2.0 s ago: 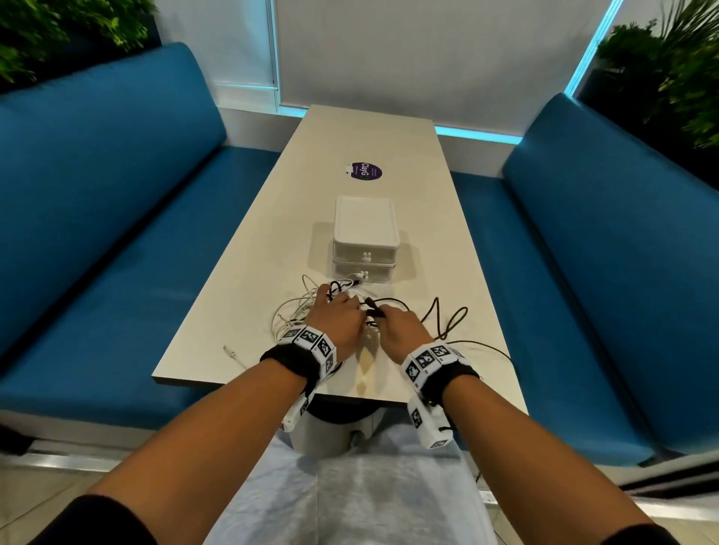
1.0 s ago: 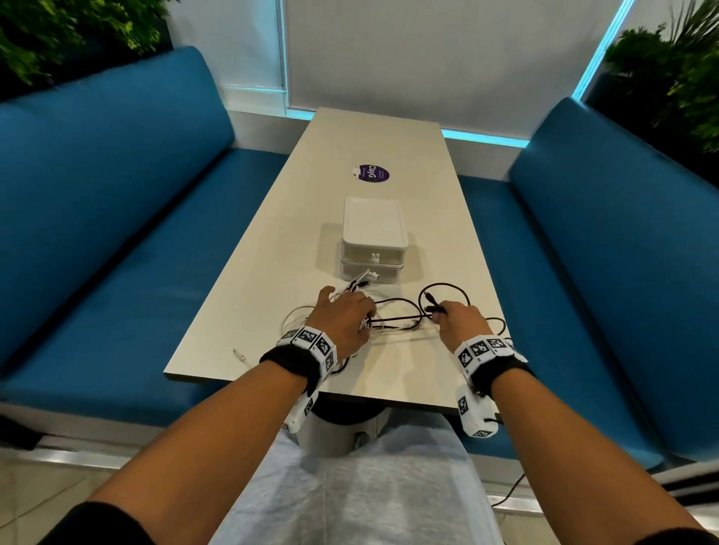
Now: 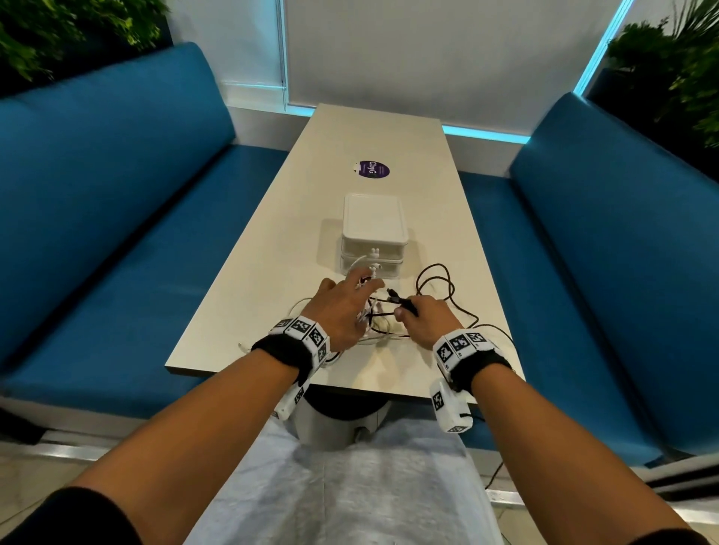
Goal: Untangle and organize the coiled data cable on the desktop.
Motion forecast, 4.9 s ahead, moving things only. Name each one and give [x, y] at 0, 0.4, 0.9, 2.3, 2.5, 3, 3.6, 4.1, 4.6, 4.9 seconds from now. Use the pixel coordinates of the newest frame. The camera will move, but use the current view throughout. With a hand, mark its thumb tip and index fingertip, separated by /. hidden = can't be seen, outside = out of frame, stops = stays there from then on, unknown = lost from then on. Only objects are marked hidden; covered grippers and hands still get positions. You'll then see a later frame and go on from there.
tangled bundle of white and black cables: [359, 311] [342, 305] [360, 310] [340, 307] [343, 306] [348, 307] [366, 320] [365, 327] stops
left hand: [364, 319]/[378, 286] [373, 314]/[370, 305] [370, 310]/[368, 302] [380, 316]/[373, 313] [382, 313]/[375, 310] [367, 310]/[365, 307] [367, 323]/[365, 298] [363, 318]/[360, 298] [355, 318]/[362, 299] [354, 296]/[378, 269]
right hand: [398, 308]/[403, 318] [391, 310]/[396, 322] [426, 303]/[427, 314] [435, 305]/[433, 301] [399, 308]/[391, 306] [415, 313]/[408, 321] [418, 313]/[413, 315] [417, 315]/[414, 320] [405, 316]/[405, 321] [403, 310]/[402, 316]

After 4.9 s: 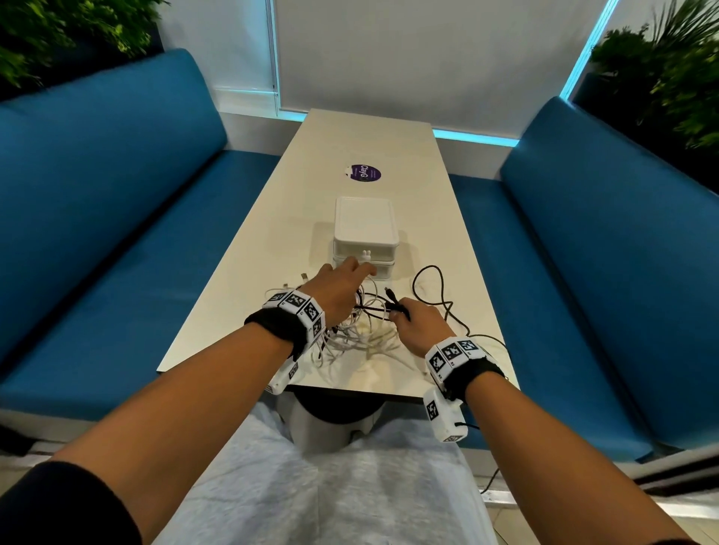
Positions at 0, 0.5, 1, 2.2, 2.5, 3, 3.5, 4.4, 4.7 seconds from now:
tangled bundle of white and black cables: [355, 328] [350, 337] [360, 334] [361, 312] [356, 307] [354, 308] [351, 310] [348, 308] [346, 303]
left hand: [347, 298]/[370, 270] [370, 302]/[370, 277] [362, 312]/[360, 313] [340, 312]/[346, 307] [334, 301]/[341, 291] [344, 280]/[339, 274] [320, 284]/[319, 300] [316, 288]/[327, 269] [306, 284]/[321, 256]
right hand: [395, 311]/[394, 317] [397, 307]/[399, 313] [410, 311]/[407, 316] [417, 304]/[413, 307] [403, 293]/[400, 297] [400, 295]/[397, 300] [405, 296]/[405, 302] [406, 305]/[409, 313] [401, 300]/[401, 306]

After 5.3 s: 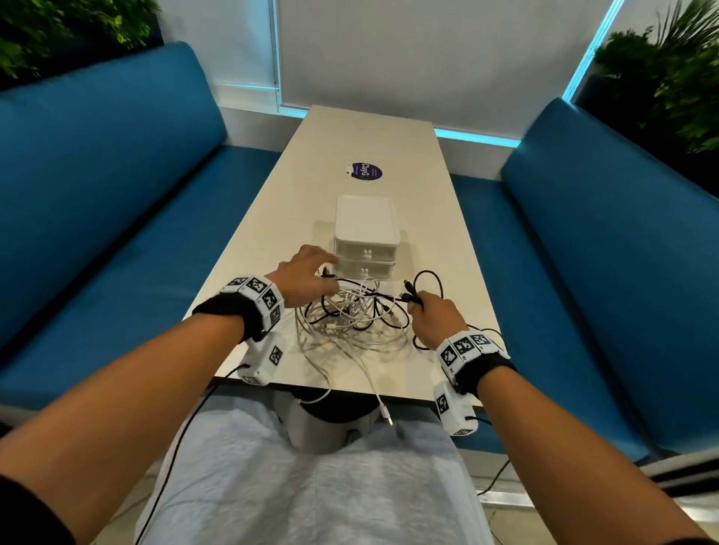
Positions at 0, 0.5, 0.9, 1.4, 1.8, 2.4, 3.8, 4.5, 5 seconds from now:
tangled bundle of white and black cables: [352, 311] [318, 307] [315, 306] [311, 308] [308, 310] [313, 303] [313, 299] [310, 307] [315, 306]
left hand: [339, 290]/[338, 264] [383, 311]/[379, 306] [372, 303]/[362, 311] [356, 310]/[366, 302] [370, 310]/[363, 307] [365, 305]/[359, 310] [369, 306]/[365, 302] [330, 312]/[326, 295] [342, 309]/[336, 288]
right hand: [415, 302]/[416, 309] [409, 303]/[407, 305] [443, 300]/[444, 304] [390, 290]/[385, 268] [379, 311]/[382, 313] [422, 298]/[426, 302] [375, 309]/[380, 317] [457, 322]/[462, 329] [434, 308]/[432, 303]

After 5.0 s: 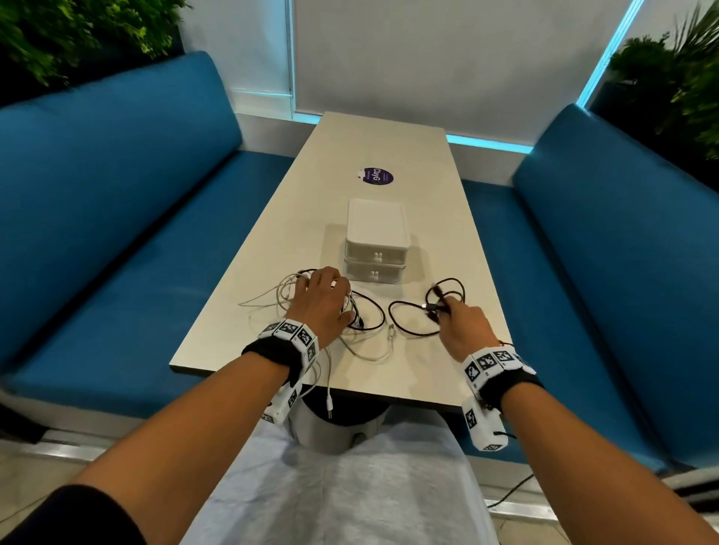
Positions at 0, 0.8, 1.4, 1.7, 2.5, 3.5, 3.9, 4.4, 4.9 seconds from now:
black data cable: [434, 306] [479, 318] [480, 328] [481, 330] [483, 325] [484, 314] [484, 321] [484, 323] [490, 320]
white data cable: hidden hidden hidden hidden [389, 341] [407, 336] [397, 334] [378, 332] [406, 343]
left hand: [352, 310]/[346, 289] [332, 329]/[346, 285] [316, 327]/[324, 323] [324, 362]/[322, 358] [377, 297]/[378, 305] [368, 328]/[363, 333] [372, 346]/[359, 344] [371, 341]/[360, 338] [367, 336]/[361, 337]
right hand: [443, 311]/[441, 306] [481, 342]/[480, 346] [391, 330]/[383, 343] [392, 333]/[384, 344] [416, 315]/[410, 329] [440, 300]/[432, 305] [414, 295]/[408, 302] [375, 320]/[373, 324] [448, 320]/[451, 321]

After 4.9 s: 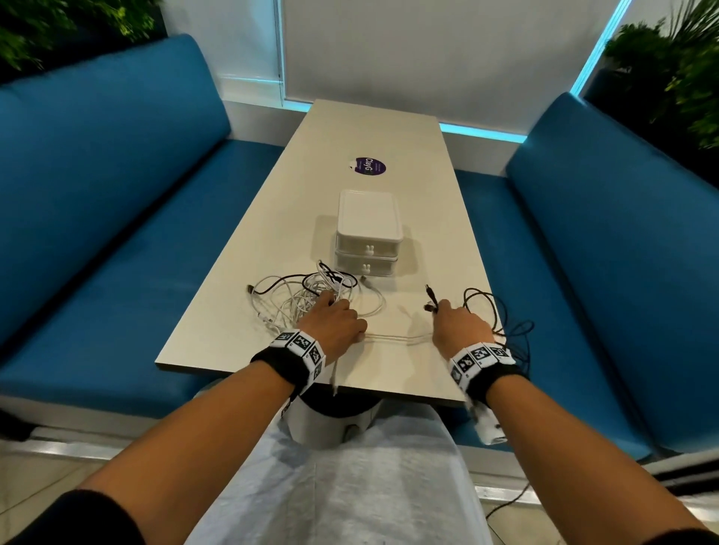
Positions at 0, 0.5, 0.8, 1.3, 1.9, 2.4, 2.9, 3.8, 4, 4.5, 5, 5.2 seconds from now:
white data cable: [399, 337] [419, 330] [400, 329] [402, 327] [428, 303] [423, 312] [435, 317] [443, 324] [446, 324] [450, 321] [478, 327] [482, 325]
left hand: [359, 330]/[353, 331] [362, 323]/[362, 323] [366, 327]/[355, 327] [358, 319]/[352, 319] [365, 325]/[359, 326] [360, 314]/[359, 316] [368, 319]/[362, 316] [349, 308]/[340, 304] [351, 318]/[373, 299] [376, 335]/[365, 331] [376, 332]/[367, 329] [364, 322]/[351, 320]
right hand: [441, 314]/[444, 314] [378, 327]/[374, 328] [397, 331]/[401, 335] [446, 324]/[446, 323] [376, 329]/[382, 331] [423, 321]/[422, 322] [423, 318]/[422, 317] [448, 326]/[451, 334] [447, 325]/[448, 331] [449, 319]/[449, 320] [390, 333]/[388, 339] [429, 332]/[428, 333]

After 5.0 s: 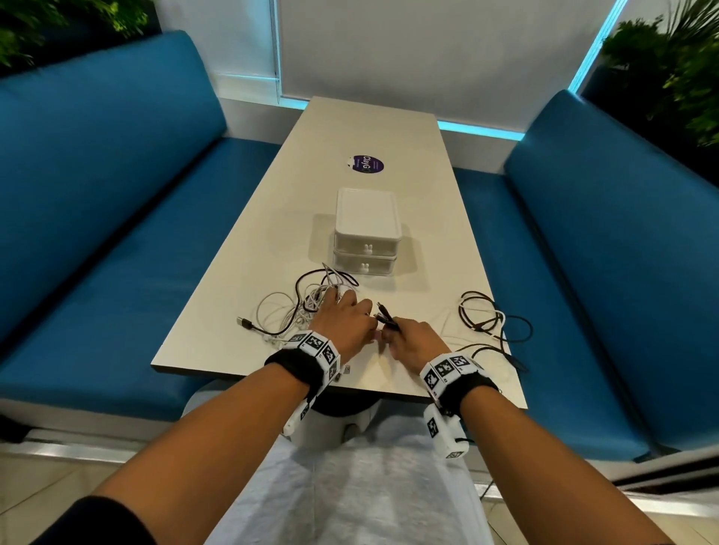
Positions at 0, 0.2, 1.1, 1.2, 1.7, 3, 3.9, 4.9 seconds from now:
tangled bundle of white and black cables: [306, 302] [298, 299] [316, 313] [317, 314] [317, 313] [309, 314] [316, 312] [323, 315]
black data cable: [483, 320] [482, 318] [472, 315] [479, 312] [473, 322] [473, 341] [483, 341] [483, 337]
white data cable: [479, 326] [482, 324] [472, 299] [474, 299] [462, 324] stops
left hand: [375, 331]/[366, 329] [363, 321]/[350, 320] [317, 290]/[342, 267] [312, 288]/[336, 267] [312, 303]/[317, 284] [272, 306]/[279, 283] [287, 297]/[273, 306] [329, 249]/[333, 249]
right hand: [389, 333]/[387, 339] [428, 331]/[427, 332] [456, 330]/[452, 330] [483, 334]/[479, 338] [413, 300]/[400, 318] [364, 329]/[356, 327] [370, 326]/[362, 327] [356, 322]/[346, 313]

